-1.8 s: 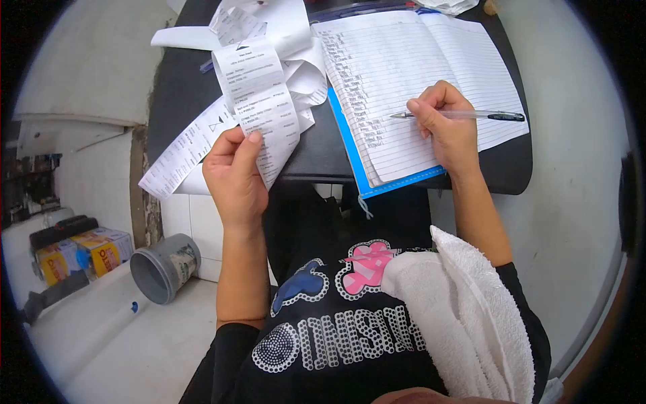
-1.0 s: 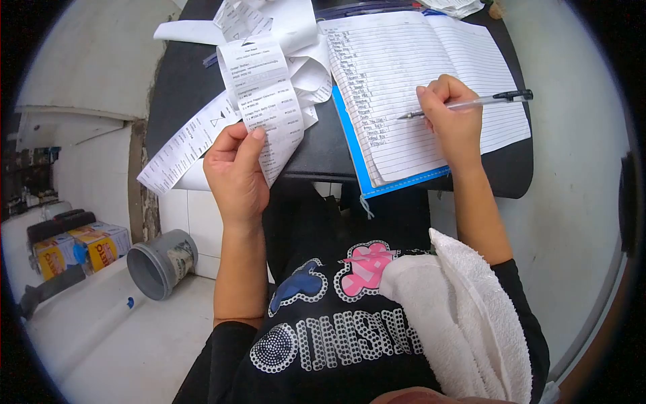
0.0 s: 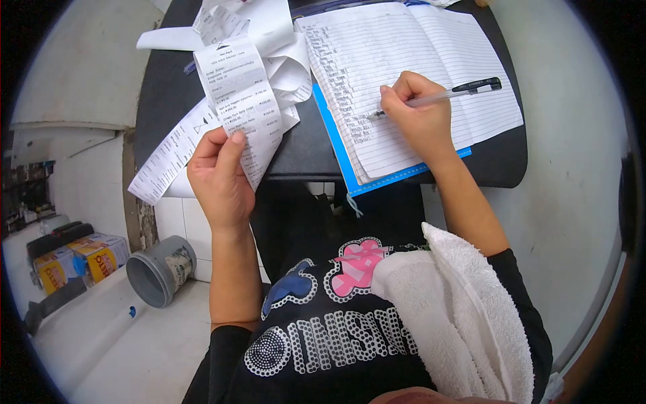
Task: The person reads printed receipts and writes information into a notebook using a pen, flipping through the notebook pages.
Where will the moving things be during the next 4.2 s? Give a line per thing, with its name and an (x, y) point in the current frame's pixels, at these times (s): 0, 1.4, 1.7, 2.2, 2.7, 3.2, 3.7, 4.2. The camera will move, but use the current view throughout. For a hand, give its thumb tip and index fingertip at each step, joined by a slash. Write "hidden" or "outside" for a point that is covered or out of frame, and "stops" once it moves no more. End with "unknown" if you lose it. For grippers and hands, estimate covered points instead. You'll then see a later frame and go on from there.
clear ballpoint pen with black cap: (437, 98) (441, 98) (403, 122) (335, 150) (333, 146) (418, 104) (447, 120) (432, 128)
long printed receipt strip: (242, 95) (241, 97) (241, 98) (234, 106) (239, 100) (244, 97) (248, 87) (250, 86)
left hand: (237, 135)/(235, 125) (235, 136)/(236, 130) (238, 137)/(242, 129) (213, 147)/(233, 136) (235, 147)/(240, 134) (240, 138)/(242, 132) (239, 127)/(238, 120) (243, 126)/(242, 119)
right hand: (384, 93)/(402, 109) (392, 88)/(411, 109) (342, 90)/(344, 89) (269, 132)/(293, 115) (271, 128)/(296, 111) (374, 45)/(340, 56) (400, 106)/(403, 119) (377, 123)/(396, 137)

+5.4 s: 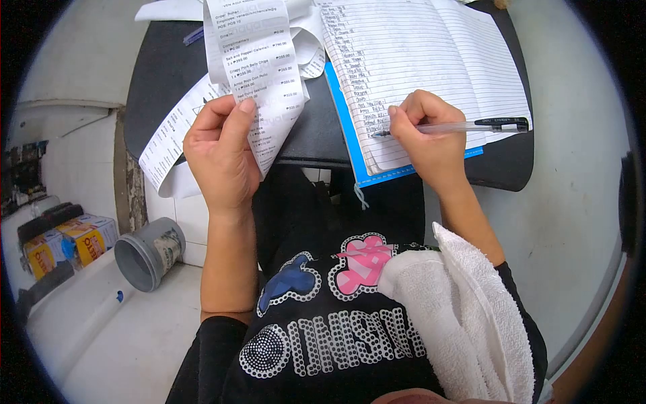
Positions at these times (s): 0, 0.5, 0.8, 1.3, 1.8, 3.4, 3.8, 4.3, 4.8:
clear ballpoint pen with black cap: (450, 128) (453, 130) (454, 132) (456, 127) (458, 128) (466, 124) (466, 126) (463, 115) (465, 111)
right hand: (392, 112)/(411, 130) (394, 114)/(413, 130) (394, 116)/(413, 132) (401, 111)/(419, 130) (403, 112)/(422, 132) (413, 107)/(431, 126) (412, 111)/(431, 128) (410, 107)/(430, 123) (414, 95)/(430, 117)

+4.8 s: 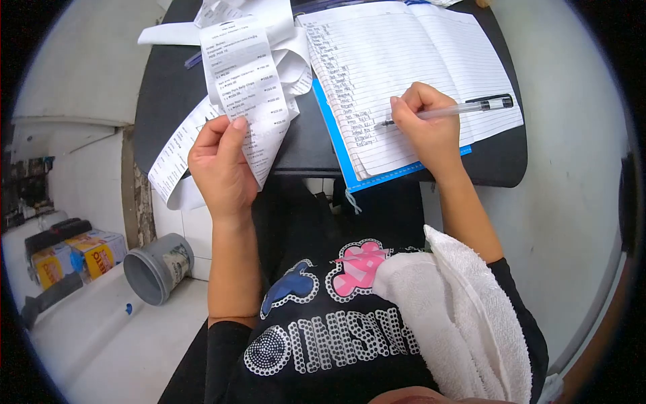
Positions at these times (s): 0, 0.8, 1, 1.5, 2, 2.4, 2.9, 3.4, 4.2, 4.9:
clear ballpoint pen with black cap: (444, 111) (444, 111) (441, 109) (441, 110) (440, 102) (444, 104) (441, 104) (409, 112) (319, 118) (430, 91)
left hand: (237, 121)/(238, 116) (240, 119)/(237, 117) (240, 120)/(240, 116) (235, 118)/(235, 113) (231, 122)/(229, 116) (231, 124)/(233, 114) (231, 123)/(233, 116) (229, 122)/(232, 116) (210, 132)/(229, 123) (235, 124)/(235, 119)
right hand: (394, 102)/(411, 121) (394, 103)/(413, 119) (391, 102)/(411, 118) (391, 105)/(409, 118) (388, 104)/(408, 117) (394, 96)/(415, 114) (390, 99)/(409, 114) (345, 80)/(352, 83) (258, 109)/(281, 88) (375, 56)/(350, 74)

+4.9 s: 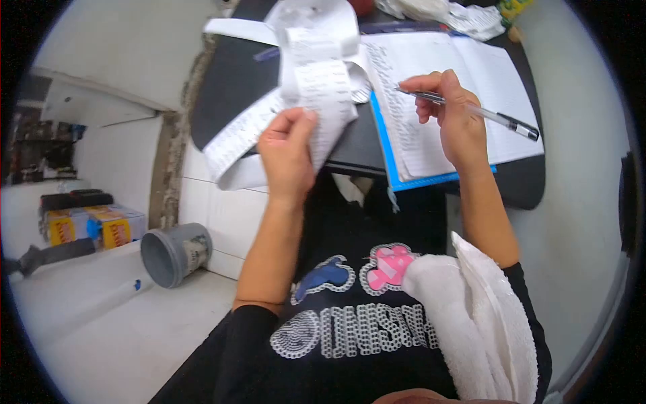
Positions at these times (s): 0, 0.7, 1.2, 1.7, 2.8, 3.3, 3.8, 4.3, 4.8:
clear ballpoint pen with black cap: (468, 108) (465, 145) (464, 145) (466, 146) (467, 149) (468, 147) (471, 146) (471, 147) (472, 152)
right hand: (432, 78)/(411, 89) (424, 135)/(438, 150) (421, 135)/(434, 150) (425, 135)/(438, 150) (428, 136)/(442, 152) stops

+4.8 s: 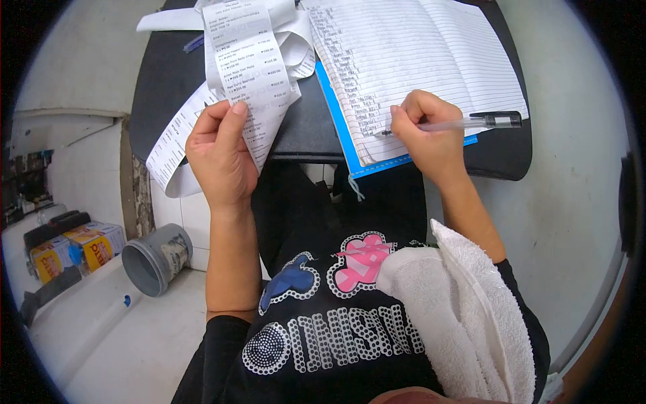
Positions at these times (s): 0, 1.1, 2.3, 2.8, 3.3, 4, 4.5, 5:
clear ballpoint pen with black cap: (448, 125) (452, 122) (459, 121) (462, 114) (344, 114) (323, 116) (439, 116) (418, 134)
long printed receipt strip: hidden (250, 61) hidden (245, 55) (233, 67) (229, 66) (221, 69) (224, 53)
right hand: (394, 111)/(412, 127) (402, 107)/(420, 126) (409, 104)/(427, 122) (415, 89)/(426, 113) (276, 97)/(298, 71) (263, 99)/(290, 72) (416, 99)/(424, 83) (404, 123)/(405, 111)

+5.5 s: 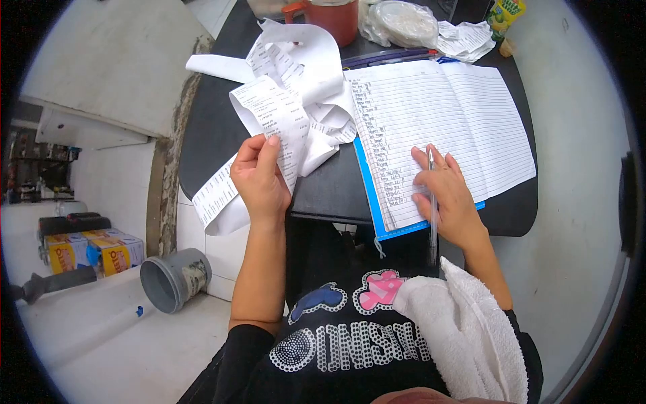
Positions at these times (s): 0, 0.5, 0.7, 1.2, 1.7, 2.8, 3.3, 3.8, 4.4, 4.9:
clear ballpoint pen with black cap: (433, 205) (448, 203) (465, 106) (430, 81) (421, 79) (429, 80) (371, 149) (370, 163) (368, 158) (366, 156)
long printed receipt strip: (278, 116) (276, 116) (278, 116) (279, 116) (281, 115) (275, 115) (273, 136) (267, 142) (275, 139) (278, 138)
left hand: (273, 140)/(270, 136) (273, 139)/(271, 135) (271, 140)/(270, 136) (276, 140)/(274, 136) (276, 140)/(276, 136) (275, 138)/(274, 135) (270, 163)/(273, 156) (264, 170)/(267, 161) (270, 172)/(271, 160) (253, 175)/(272, 166)
right hand: (420, 198)/(423, 186) (428, 184)/(427, 172) (432, 90)/(415, 99) (384, 84)/(402, 94) (377, 90)/(399, 100) (387, 76)/(396, 88) (301, 151)/(320, 131) (296, 158)/(315, 133) (300, 146)/(320, 127) (301, 142)/(322, 123)

